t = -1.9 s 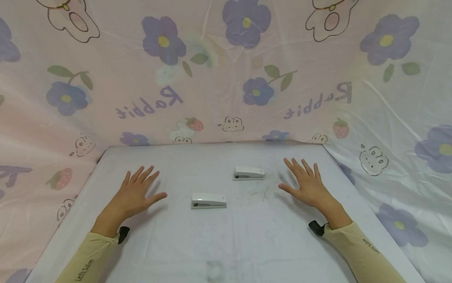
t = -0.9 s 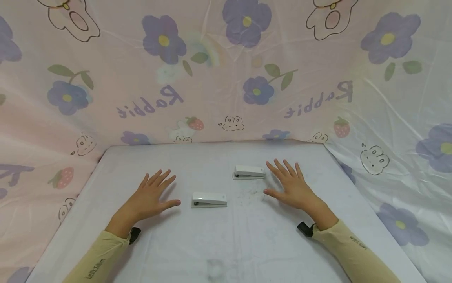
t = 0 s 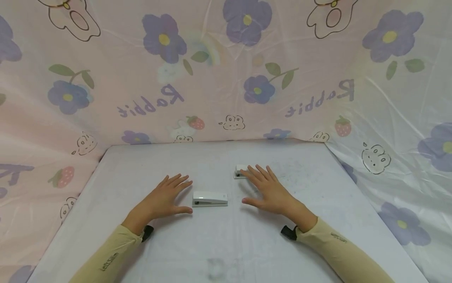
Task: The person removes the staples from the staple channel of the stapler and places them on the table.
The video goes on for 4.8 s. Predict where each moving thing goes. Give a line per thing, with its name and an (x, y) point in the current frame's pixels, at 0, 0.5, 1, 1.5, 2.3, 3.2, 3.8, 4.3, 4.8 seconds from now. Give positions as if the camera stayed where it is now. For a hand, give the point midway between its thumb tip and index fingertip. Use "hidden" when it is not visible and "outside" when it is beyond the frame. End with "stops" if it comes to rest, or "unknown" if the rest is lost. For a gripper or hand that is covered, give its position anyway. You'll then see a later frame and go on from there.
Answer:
right hand: (244, 187) (231, 193) (216, 198) (207, 200) (203, 200) (204, 199) (206, 196) (213, 192) (219, 190)

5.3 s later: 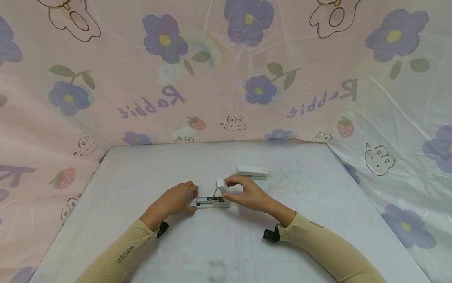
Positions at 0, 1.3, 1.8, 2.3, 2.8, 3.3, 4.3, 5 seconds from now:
white stapler: (215, 200) (223, 201) (225, 201) (226, 201) (225, 201) (223, 199) (219, 200) (219, 200)
right hand: (223, 192) (242, 195) (246, 198) (247, 201) (235, 197) (219, 203) (209, 206) (209, 203)

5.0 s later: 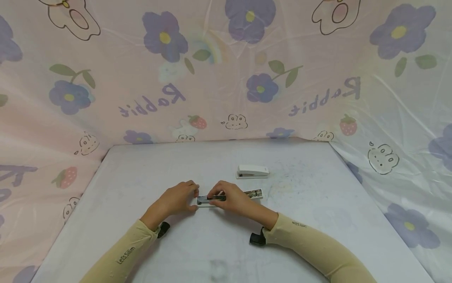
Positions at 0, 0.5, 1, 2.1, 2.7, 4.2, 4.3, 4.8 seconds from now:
silver strip of staples: (203, 198) (203, 198) (203, 197) (209, 198) (213, 204) (215, 216) stops
right hand: (210, 202) (208, 200) (207, 198) (214, 198) (218, 206) (221, 217) stops

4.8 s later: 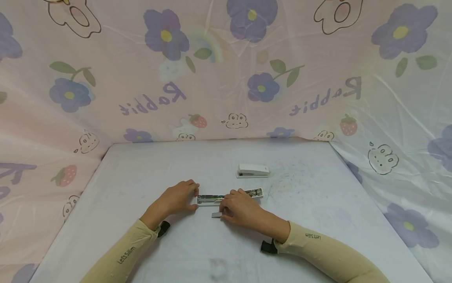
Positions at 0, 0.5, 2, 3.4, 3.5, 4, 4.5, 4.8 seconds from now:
left hand: (197, 205) (199, 205) (235, 173) (239, 177) stops
right hand: (223, 217) (224, 218) (247, 168) (247, 172) (248, 172) (248, 171) (252, 165) (258, 162)

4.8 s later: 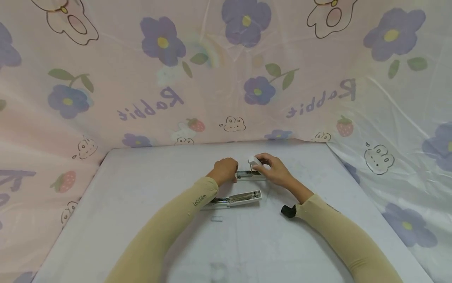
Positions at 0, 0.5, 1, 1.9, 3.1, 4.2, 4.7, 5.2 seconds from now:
white stapler: (252, 171) (255, 172) (260, 172) stops
right hand: (256, 164) (262, 163) (272, 162) (285, 165) (274, 166) (253, 177) stops

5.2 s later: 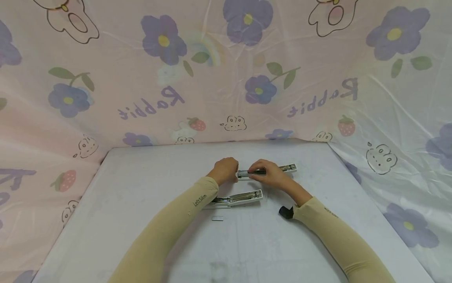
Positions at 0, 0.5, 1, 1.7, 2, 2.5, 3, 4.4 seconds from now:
silver strip of staples: (244, 172) (244, 172) (244, 172) (243, 171) (244, 171) (248, 174) (252, 178) (252, 184)
right hand: (251, 176) (250, 174) (249, 172) (248, 172) (250, 171) (255, 174) (258, 180) (258, 186)

